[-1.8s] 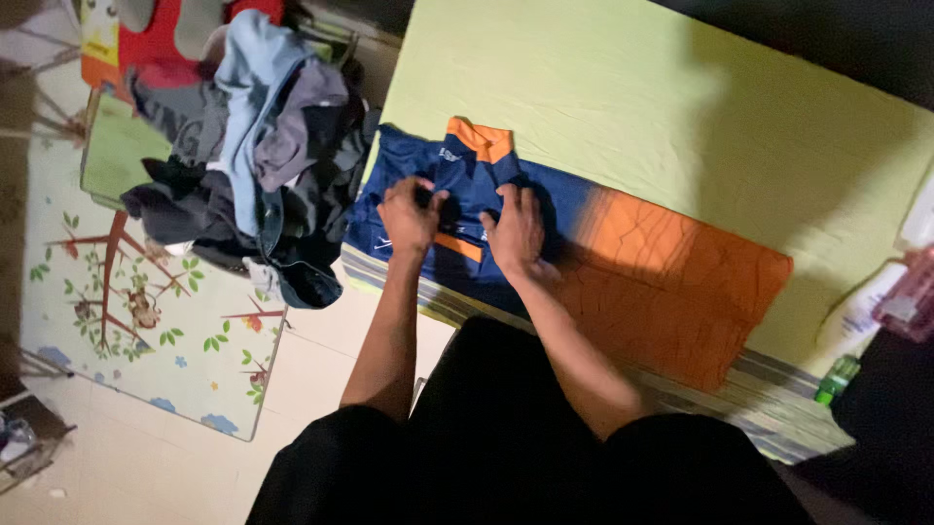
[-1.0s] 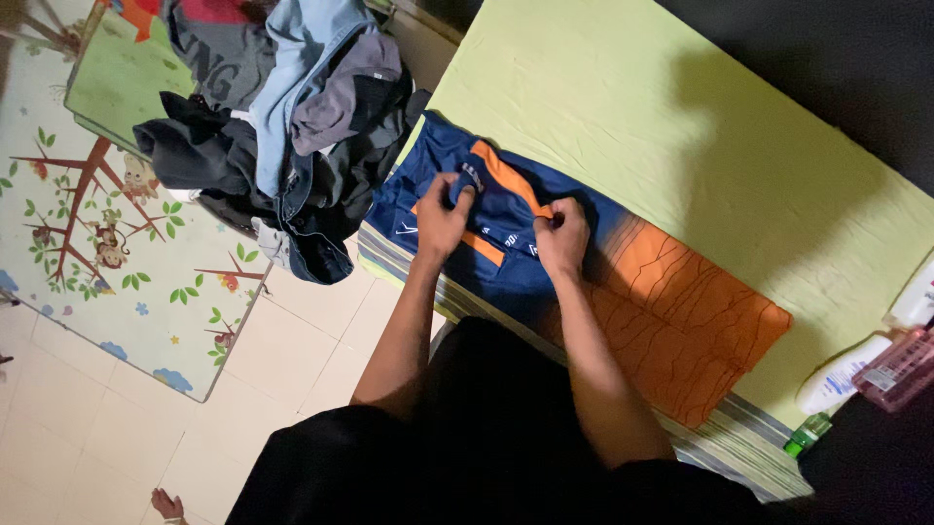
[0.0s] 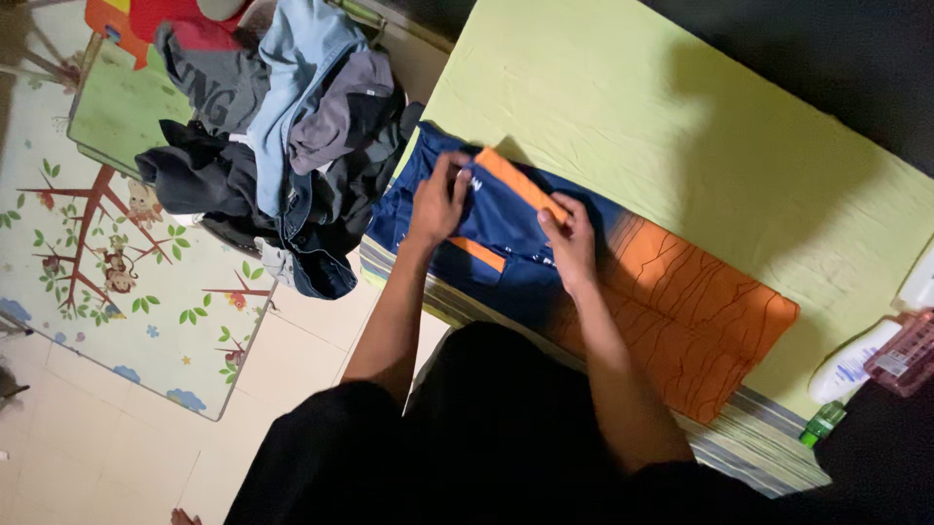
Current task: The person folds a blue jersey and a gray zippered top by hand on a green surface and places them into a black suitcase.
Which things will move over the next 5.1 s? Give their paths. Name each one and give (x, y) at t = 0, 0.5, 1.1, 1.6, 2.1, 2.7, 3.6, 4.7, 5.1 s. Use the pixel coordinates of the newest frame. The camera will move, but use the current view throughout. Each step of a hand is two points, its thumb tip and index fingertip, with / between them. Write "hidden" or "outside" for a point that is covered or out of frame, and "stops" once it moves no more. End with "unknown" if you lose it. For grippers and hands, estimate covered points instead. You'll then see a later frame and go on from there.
left hand: (467, 173)/(461, 161) (436, 216)/(439, 207) (455, 176)/(453, 172) (466, 186)/(463, 176) (484, 175)/(484, 164) (508, 216)/(490, 171) (442, 182)/(437, 180) (453, 270)/(462, 238) (463, 185)/(457, 171)
right hand: (540, 215)/(554, 197) (533, 241)/(548, 216) (552, 268)/(535, 261) (564, 232)/(577, 210) (562, 223)/(577, 209) (556, 240)/(588, 219) (524, 188)/(525, 184) (496, 264)/(493, 253) (515, 214)/(526, 198)

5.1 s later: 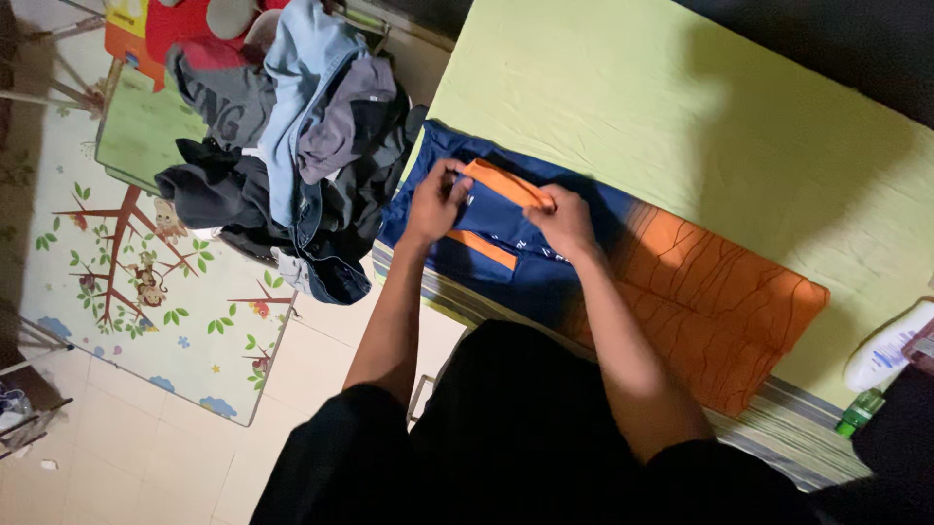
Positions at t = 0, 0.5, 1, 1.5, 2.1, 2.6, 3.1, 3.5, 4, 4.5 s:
left hand: (471, 182)/(464, 169) (477, 183)/(467, 168) (449, 210)/(452, 202) (474, 175)/(476, 162) (448, 215)/(456, 203) (480, 155)/(482, 144) (484, 156)/(481, 146) (466, 243)/(464, 219) (514, 240)/(502, 204) (515, 195)/(472, 149)
right hand: (524, 209)/(535, 193) (550, 191)/(558, 173) (528, 238)/(524, 237) (545, 187)/(547, 179) (517, 232)/(512, 224) (548, 185)/(548, 178) (546, 183)/(547, 175) (552, 246)/(561, 227) (556, 244)/(564, 230) (542, 225)/(565, 185)

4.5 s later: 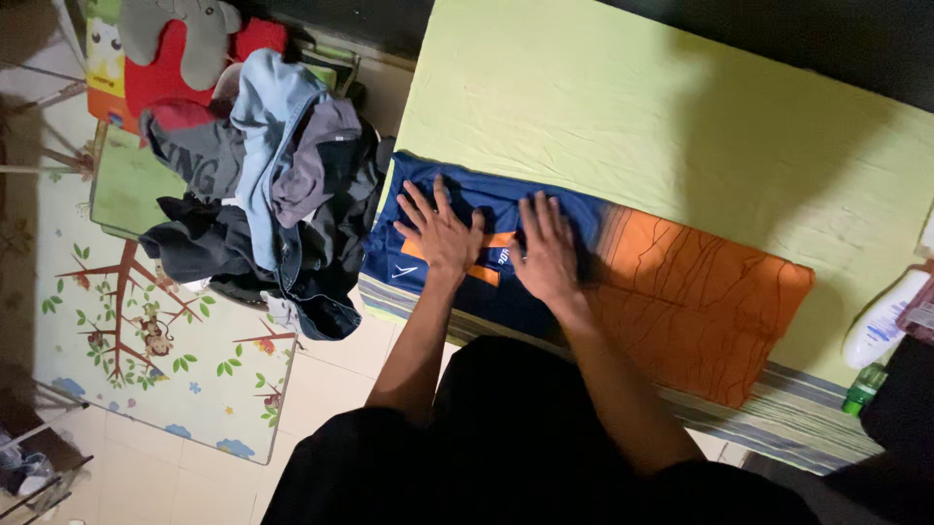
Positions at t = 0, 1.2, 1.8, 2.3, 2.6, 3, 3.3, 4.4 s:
blue and orange jersey: (585, 273) (578, 269) (588, 277) (606, 282) (590, 275) (590, 286) (578, 279) (544, 254)
left hand: (482, 215)/(433, 175) (577, 311)/(585, 293) (695, 380)/(716, 356) (720, 397)/(735, 376) (715, 398)/(731, 380) (720, 401)/(735, 377) (716, 402)/(728, 371) (614, 352)/(600, 340)
right hand: (512, 240)/(528, 198) (685, 314)/(689, 313) (741, 332)/(745, 328) (774, 335)/(785, 330) (758, 326)/(758, 321) (794, 309)/(807, 289) (778, 292)/(788, 280) (688, 245)/(691, 232)

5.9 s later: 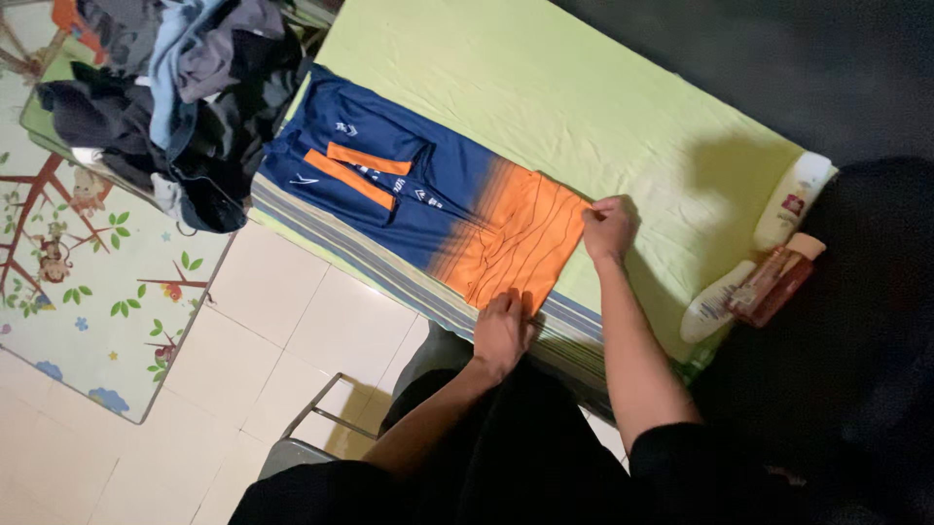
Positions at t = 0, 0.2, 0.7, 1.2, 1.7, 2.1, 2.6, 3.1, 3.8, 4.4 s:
blue and orange jersey: (426, 190) (428, 188) (387, 172) (385, 171) (402, 172) (399, 171) (406, 172) (399, 162) (411, 168) (440, 183)
left hand: (526, 324)/(518, 307) (511, 313)/(508, 302) (413, 251)/(402, 246) (409, 255)/(398, 252) (448, 273)/(439, 281) (446, 269)/(443, 276) (416, 252)/(403, 259) (401, 229)/(389, 231) (467, 268)/(466, 258) (504, 292)/(500, 261)
right hand: (587, 210)/(596, 209) (585, 197)/(596, 186) (486, 142)/(491, 124) (483, 144)/(483, 130) (458, 280)/(461, 274) (456, 285)/(457, 277) (464, 172)/(470, 175) (479, 127)/(479, 127) (529, 171)/(544, 170) (572, 175)/(579, 174)

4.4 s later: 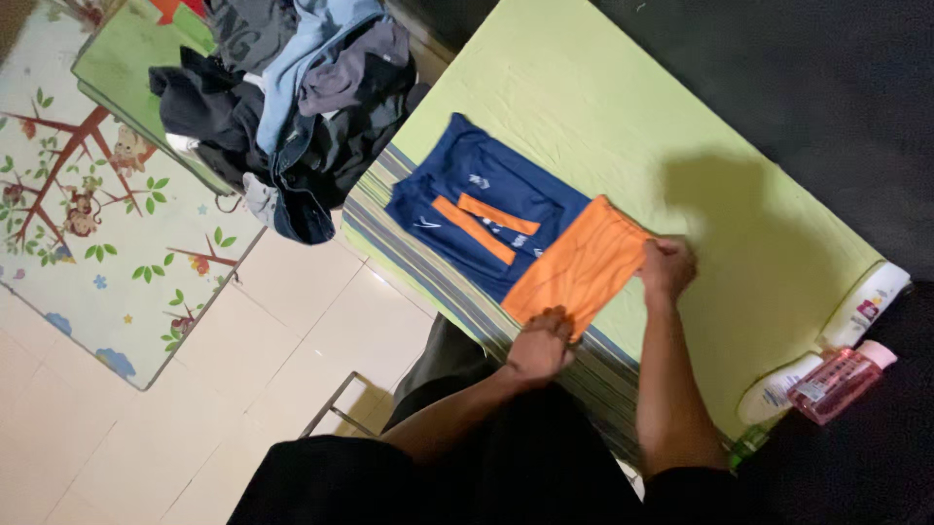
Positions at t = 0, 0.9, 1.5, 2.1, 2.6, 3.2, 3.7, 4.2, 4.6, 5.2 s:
blue and orange jersey: (517, 227) (503, 224) (506, 226) (514, 226) (507, 223) (482, 203) (500, 204) (494, 206) (493, 204) (495, 211)
left hand: (568, 351)/(569, 320) (478, 276)/(468, 274) (494, 291)/(475, 292) (523, 318)/(528, 305) (501, 290)/(499, 286) (438, 226)/(431, 226) (454, 229)/(437, 231) (450, 264)/(435, 272) (472, 273)/(474, 278) (449, 261)/(440, 267)
right hand: (647, 245)/(654, 246) (547, 183)/(548, 170) (584, 218)/(604, 213) (598, 228)/(608, 222) (559, 176)/(569, 160) (492, 166)/(496, 134) (472, 228)/(477, 183) (477, 280)/(482, 262) (482, 291)/(480, 276) (480, 298)/(478, 285)

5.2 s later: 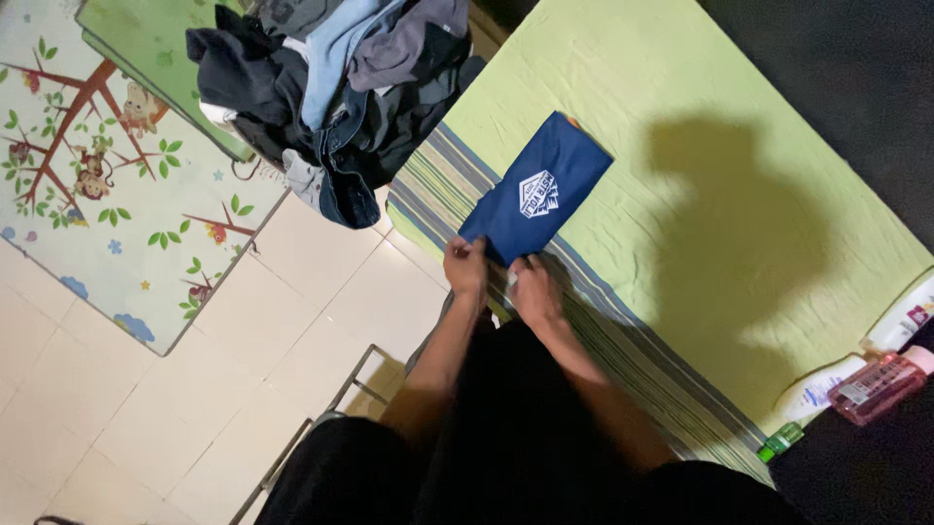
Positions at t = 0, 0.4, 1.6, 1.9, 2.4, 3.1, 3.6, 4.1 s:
blue and orange jersey: (537, 190) (533, 185) (538, 182) (541, 177) (582, 209) (590, 266) (600, 252) (605, 253)
left hand: (483, 240)/(473, 245) (495, 251)/(486, 254) (484, 224)/(465, 219) (500, 218)/(482, 212) (506, 214)/(490, 177) (550, 220)/(548, 213) (577, 187)/(572, 182) (556, 236)/(562, 205)
right hand: (516, 281)/(515, 268) (516, 273)/(516, 265) (489, 243)/(501, 214) (492, 240)/(508, 210) (582, 234)/(602, 214) (636, 279)/(648, 278) (660, 260)/(673, 256) (603, 274)/(626, 245)

